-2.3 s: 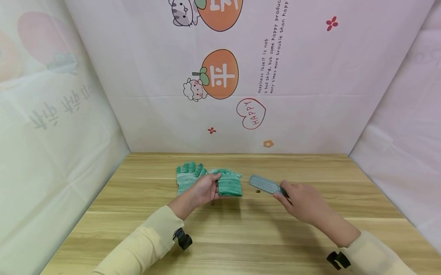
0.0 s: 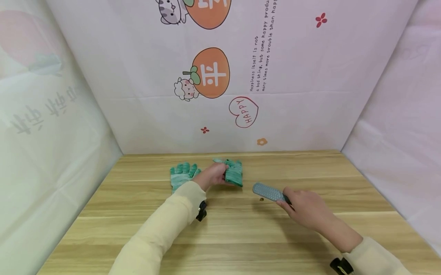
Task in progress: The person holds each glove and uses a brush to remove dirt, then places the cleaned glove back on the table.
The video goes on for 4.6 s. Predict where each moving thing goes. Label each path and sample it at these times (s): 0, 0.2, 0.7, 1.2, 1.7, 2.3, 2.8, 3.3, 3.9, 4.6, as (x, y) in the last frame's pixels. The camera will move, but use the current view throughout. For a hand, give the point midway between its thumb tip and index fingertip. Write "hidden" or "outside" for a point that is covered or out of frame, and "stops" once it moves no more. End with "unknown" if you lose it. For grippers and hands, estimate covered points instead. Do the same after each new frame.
left hand: (235, 167) (234, 169) (232, 173) (227, 174) (222, 173) (213, 163) (208, 172) (207, 175) stops

